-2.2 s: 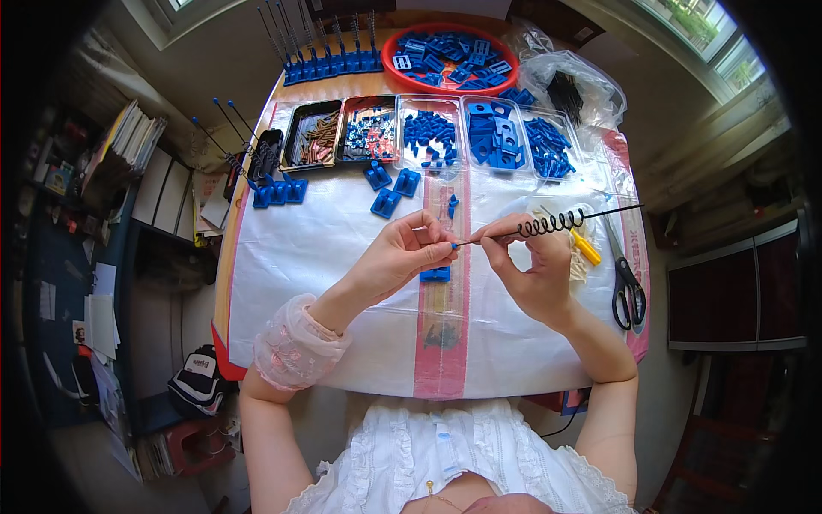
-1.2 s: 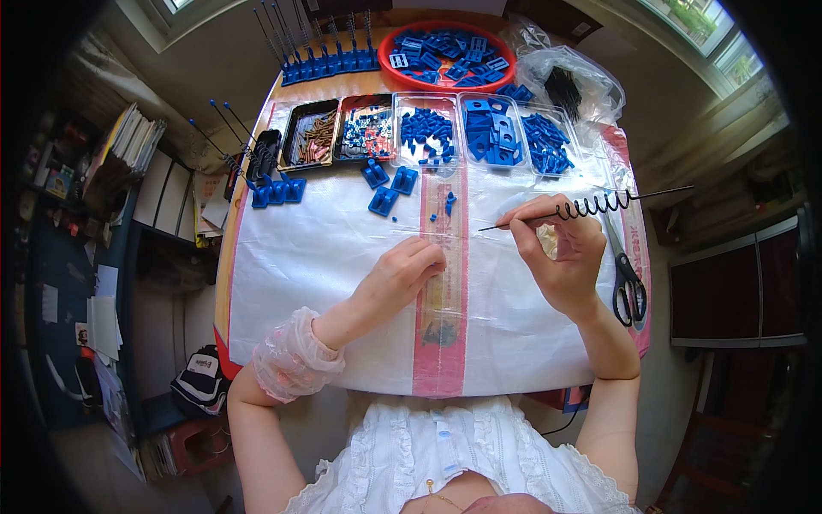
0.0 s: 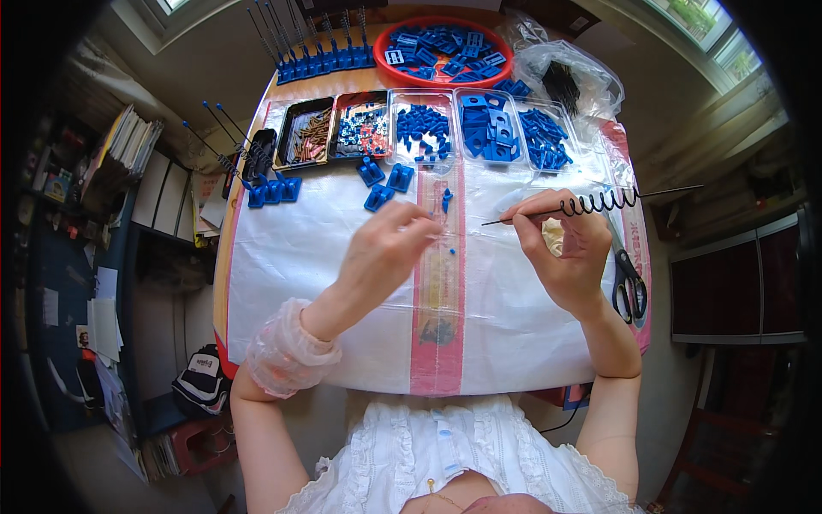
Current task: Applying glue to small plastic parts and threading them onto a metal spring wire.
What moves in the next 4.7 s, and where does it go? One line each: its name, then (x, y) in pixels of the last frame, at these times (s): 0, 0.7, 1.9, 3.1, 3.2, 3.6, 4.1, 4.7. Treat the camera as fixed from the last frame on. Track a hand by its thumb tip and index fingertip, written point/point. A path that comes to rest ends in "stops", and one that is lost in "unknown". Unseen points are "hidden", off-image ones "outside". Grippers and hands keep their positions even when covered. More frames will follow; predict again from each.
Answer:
black wire rod with coiled spring: (597, 202) (613, 196) (524, 199) (382, 214) (382, 214) (390, 224) (382, 221) (377, 218)
small white glue bottle: hidden hidden hidden (519, 199) (518, 199) (577, 216) (574, 219) (562, 229)
left hand: (429, 239)/(434, 228) (405, 239)/(402, 236) (402, 244)/(394, 209) (402, 221)/(401, 212) (401, 221)/(401, 212) (410, 229)/(409, 217) (401, 225)/(399, 215) (398, 222)/(394, 213)
right hand: (515, 221)/(516, 215) (529, 208)/(529, 204) (495, 234)/(502, 228) (510, 208)/(522, 191) (511, 206)/(522, 190) (572, 221)/(573, 203) (585, 211)/(578, 216) (569, 220)/(569, 224)

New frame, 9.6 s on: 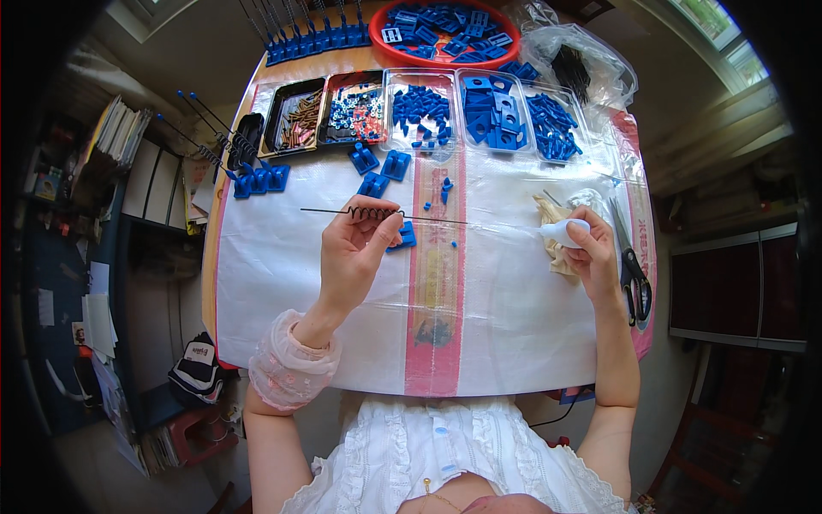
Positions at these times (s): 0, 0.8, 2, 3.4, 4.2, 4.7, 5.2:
black wire rod with coiled spring: (375, 213) hidden hidden (449, 166) (450, 175) (465, 187) (487, 199)
small white glue bottle: (565, 231) (566, 232) (564, 232) (540, 188) (522, 189) (512, 191) (512, 191)
right hand: (570, 224)/(572, 229) (572, 223)/(574, 229) (570, 224)/(572, 230) (527, 202)/(538, 191) (513, 193)/(528, 174) (508, 225)/(526, 236) (469, 239)/(471, 230)

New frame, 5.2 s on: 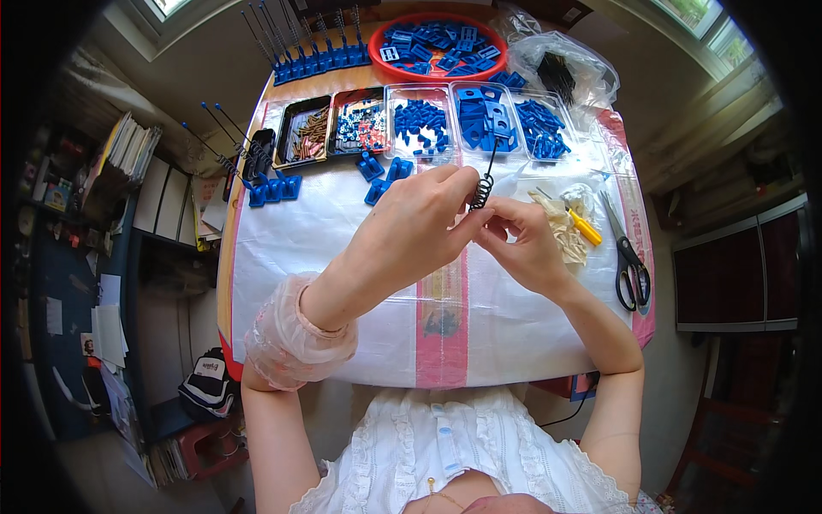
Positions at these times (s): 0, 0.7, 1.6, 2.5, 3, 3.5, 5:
black wire rod with coiled spring: (482, 191) (522, 181) (537, 189) (514, 213) (510, 217) stops
left hand: (483, 214)/(458, 202) (441, 248)/(454, 236) (458, 265)/(460, 258) (459, 269)/(460, 260) stops
right hand: (468, 230)/(470, 222) (499, 217)/(502, 211) (491, 230)/(494, 221) (475, 247)/(478, 237) stops

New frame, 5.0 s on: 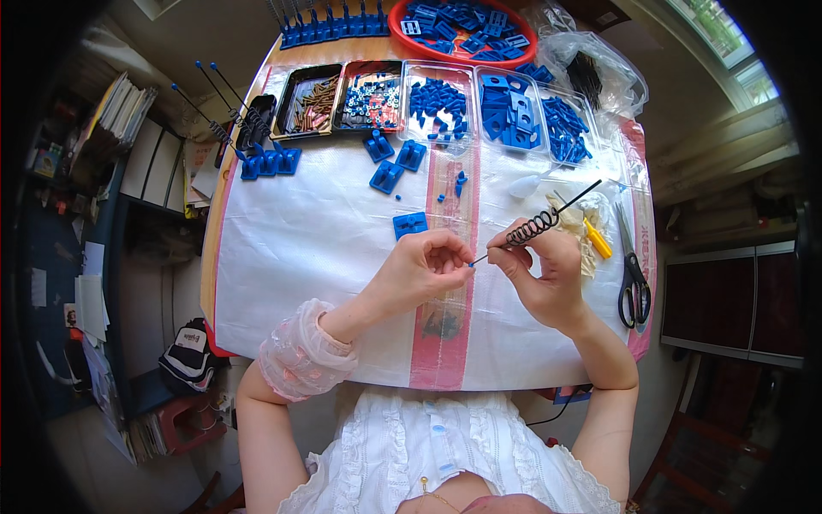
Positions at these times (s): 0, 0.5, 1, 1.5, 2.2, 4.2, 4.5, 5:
black wire rod with coiled spring: (533, 227) (526, 230) (527, 230) (529, 230) (520, 223) (491, 222) stops
crumpled cream wiping rag: (573, 238) (573, 238) (573, 238) (573, 238) (573, 238) (538, 244) (508, 277) (500, 268)
left hand: (468, 273)/(467, 262) (469, 273)/(468, 261) (468, 273)/(468, 262) (469, 273)/(468, 262) (468, 272)/(468, 256) (477, 233)/(491, 217) stops
right hand: (489, 254)/(495, 247) (485, 256)/(493, 249) (487, 255)/(495, 250) (487, 255)/(496, 250) (485, 253)/(492, 246) (528, 246)/(528, 238) (478, 269)/(480, 260) (473, 261)/(479, 251)

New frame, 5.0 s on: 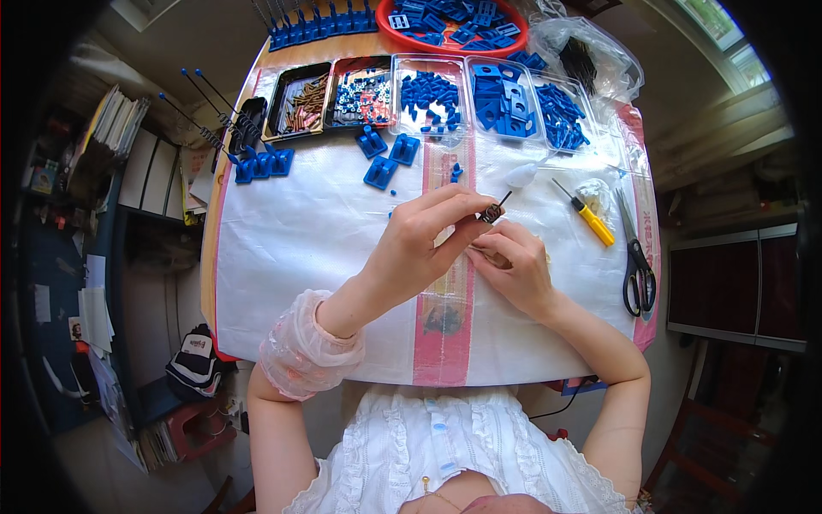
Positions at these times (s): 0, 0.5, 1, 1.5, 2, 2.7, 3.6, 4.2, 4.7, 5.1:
crumpled cream wiping rag: (501, 260) (500, 256) (502, 251) (502, 251) (501, 256) (501, 258) (501, 261) (559, 258) (584, 266) (584, 266)
right hand: (473, 253)/(479, 243) (474, 248)/(479, 240) (476, 240)/(480, 233) (476, 241)/(479, 231) (476, 249)/(477, 238) (474, 249)/(478, 240) (475, 256)/(477, 249) (550, 217)/(554, 218) (476, 241)/(479, 228) (472, 233)/(474, 227)

